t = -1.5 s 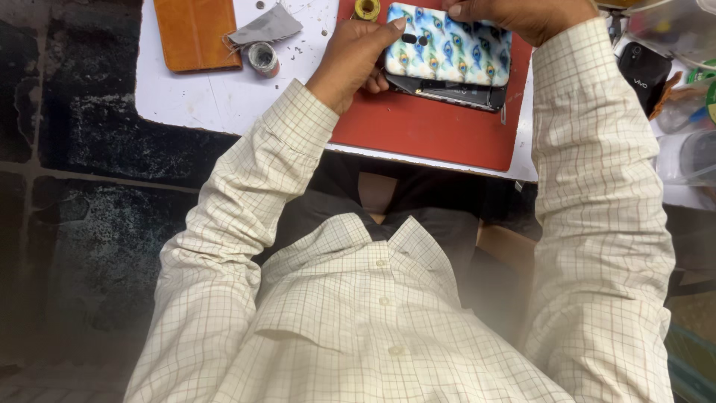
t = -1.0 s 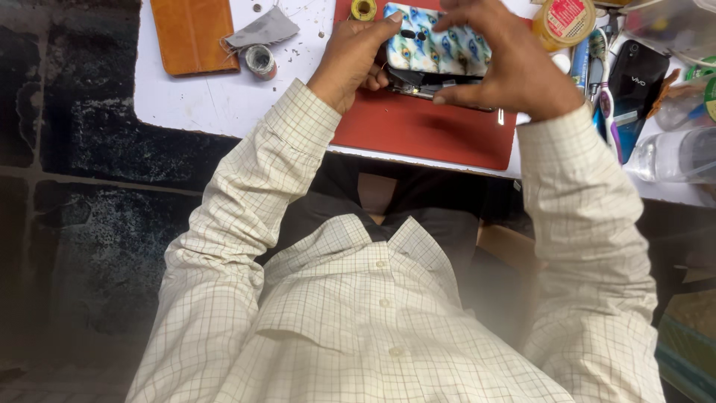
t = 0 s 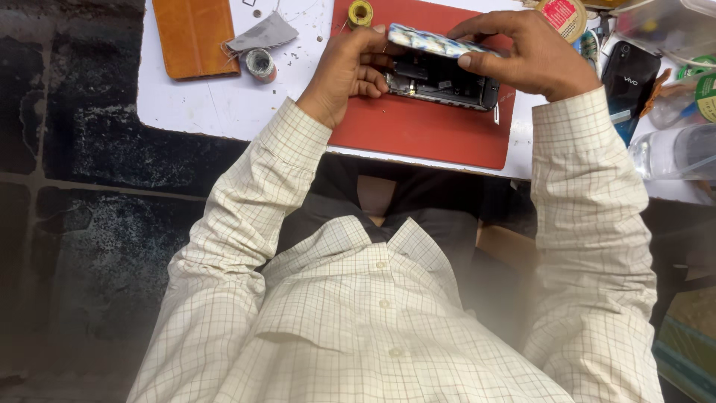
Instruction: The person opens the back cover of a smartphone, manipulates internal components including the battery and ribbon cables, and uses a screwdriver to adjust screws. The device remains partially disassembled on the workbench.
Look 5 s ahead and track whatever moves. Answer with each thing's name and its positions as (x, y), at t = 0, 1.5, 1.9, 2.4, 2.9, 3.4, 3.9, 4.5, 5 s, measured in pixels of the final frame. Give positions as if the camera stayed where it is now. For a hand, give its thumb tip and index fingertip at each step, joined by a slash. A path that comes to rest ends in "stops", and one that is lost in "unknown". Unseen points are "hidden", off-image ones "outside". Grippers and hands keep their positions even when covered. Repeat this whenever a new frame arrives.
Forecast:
blue and white patterned phone back cover: (445, 44) (454, 41) (455, 41) (459, 42) (466, 33) (471, 28) (469, 32) (466, 25) (467, 25)
black plastic motherboard cover plate: (407, 71) (407, 71) (407, 71) (407, 71) (407, 71) (412, 70) (416, 64) (453, 51) (493, 52)
left hand: (378, 27)/(400, 52) (397, 36)/(391, 33) (407, 45)/(397, 12) (403, 36)/(407, 17) (402, 31)/(406, 15) (408, 32)/(409, 16) (403, 29)/(405, 15) (404, 22)/(406, 14) (407, 21)/(408, 13)
right hand: (465, 63)/(458, 37) (476, 43)/(467, 31) (473, 48)/(466, 33) (480, 52)/(490, 38) (432, 67)/(439, 46) (402, 92)/(430, 61) (411, 90)/(426, 63) (473, 53)/(484, 42) (510, 45)/(510, 35)

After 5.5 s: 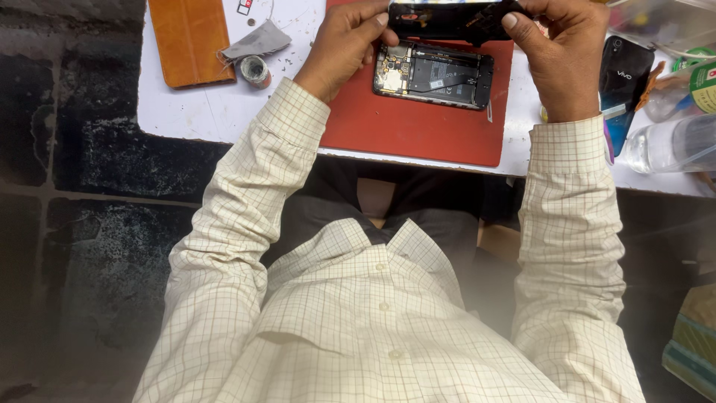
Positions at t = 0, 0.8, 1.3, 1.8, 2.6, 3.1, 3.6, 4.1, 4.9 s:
blue and white patterned phone back cover: (455, 19) (455, 19) (457, 20) (458, 23) (458, 34) (459, 33) (470, 25) (466, 26) (466, 30)
black plastic motherboard cover plate: (488, 25) (486, 23) (486, 25) (485, 30) (483, 54) (476, 55) (438, 64) (421, 67) (424, 82)
left hand: (380, 18)/(394, 6) (388, 27)/(396, 9) (388, 27)/(396, 10) (389, 29)/(396, 14) (384, 89)/(383, 28) (402, 47)/(388, 17) (406, 15)/(396, 1) (399, 24)/(397, 25) (399, 34)/(391, 31)
right hand: (510, 20)/(516, 17) (505, 20)/(510, 5) (507, 25)/(512, 14) (506, 28)/(513, 22) (501, 50)/(503, 37) (495, 50)/(496, 40) (458, 58)/(456, 50) (436, 57)/(451, 43) (446, 60)/(457, 49)

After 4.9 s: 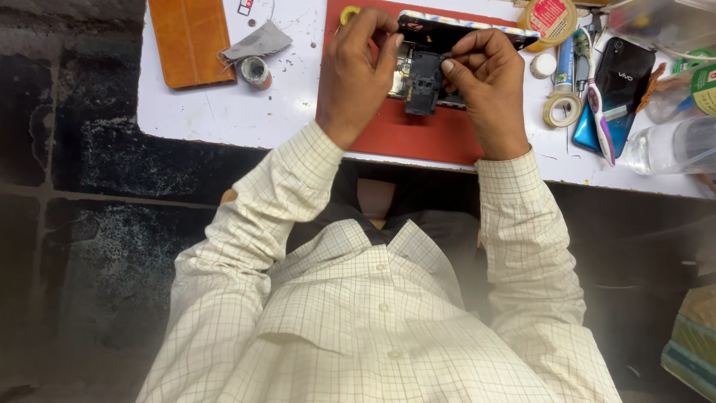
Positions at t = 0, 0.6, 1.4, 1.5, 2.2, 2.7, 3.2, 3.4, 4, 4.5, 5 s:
black plastic motherboard cover plate: (424, 83) (439, 82) (425, 76) (423, 76) (417, 75) (416, 76) stops
left hand: (399, 34)/(391, 32) (417, 32)/(412, 56) (415, 34)/(385, 29) (414, 35)/(385, 30) (411, 34)/(378, 25) (406, 43)/(384, 31) (409, 30)/(399, 58) (404, 31)/(392, 59) (398, 40)/(391, 48) stops
right hand: (446, 61)/(458, 50) (446, 64)/(449, 46) (428, 79)/(447, 47) (426, 79)/(446, 49) (431, 75)/(439, 53) (429, 75)/(438, 52) (427, 78)/(437, 56) (426, 78)/(436, 55) stops

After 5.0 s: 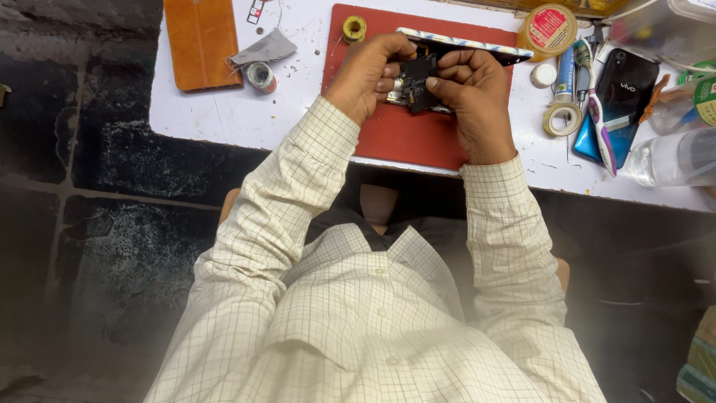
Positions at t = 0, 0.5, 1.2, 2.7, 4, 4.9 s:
left hand: (407, 46)/(403, 54) (409, 45)/(401, 56) (414, 52)/(403, 62) (416, 55)/(411, 62) (418, 55)/(408, 62) (421, 54)/(415, 63)

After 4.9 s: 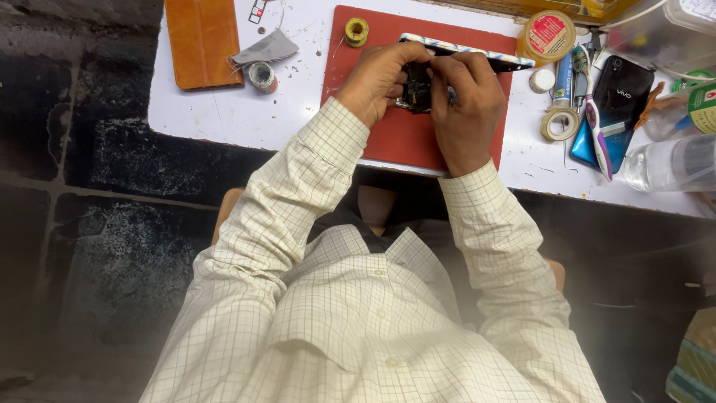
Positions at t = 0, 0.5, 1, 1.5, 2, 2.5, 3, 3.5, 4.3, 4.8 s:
black plastic motherboard cover plate: (418, 86) (419, 86) (419, 88) (423, 87) (424, 81) (425, 79) (428, 67) (418, 78) (412, 84) (409, 81)
left hand: (423, 53)/(417, 62) (424, 52)/(417, 62) (423, 51)/(416, 62) (420, 45)/(419, 63) (382, 68)/(381, 67) (418, 68)/(407, 69) (417, 57)/(411, 49) (405, 63)/(405, 55) (393, 77)/(397, 71) (368, 62)/(379, 60)
right hand: (435, 67)/(436, 62) (434, 65)/(438, 61) (435, 65)/(436, 61) (436, 62)/(442, 59) (441, 62)/(447, 58) (440, 62)/(447, 58) (447, 60)/(454, 56) (433, 72)/(438, 67) (421, 90)/(427, 86) (419, 91)/(421, 82)

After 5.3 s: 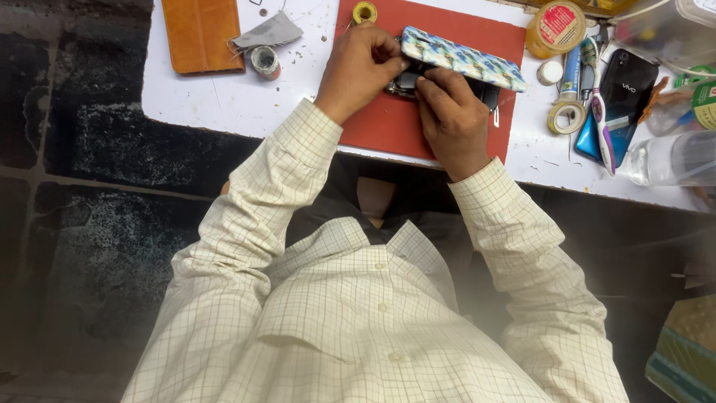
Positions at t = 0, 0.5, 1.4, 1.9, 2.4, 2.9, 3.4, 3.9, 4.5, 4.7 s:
left hand: (405, 60)/(394, 57) (386, 46)/(387, 47) (392, 62)/(388, 58) (405, 54)/(401, 53) (400, 50)/(398, 52) (404, 54)/(406, 45) (405, 48)/(395, 41) (397, 46)/(391, 52) stops

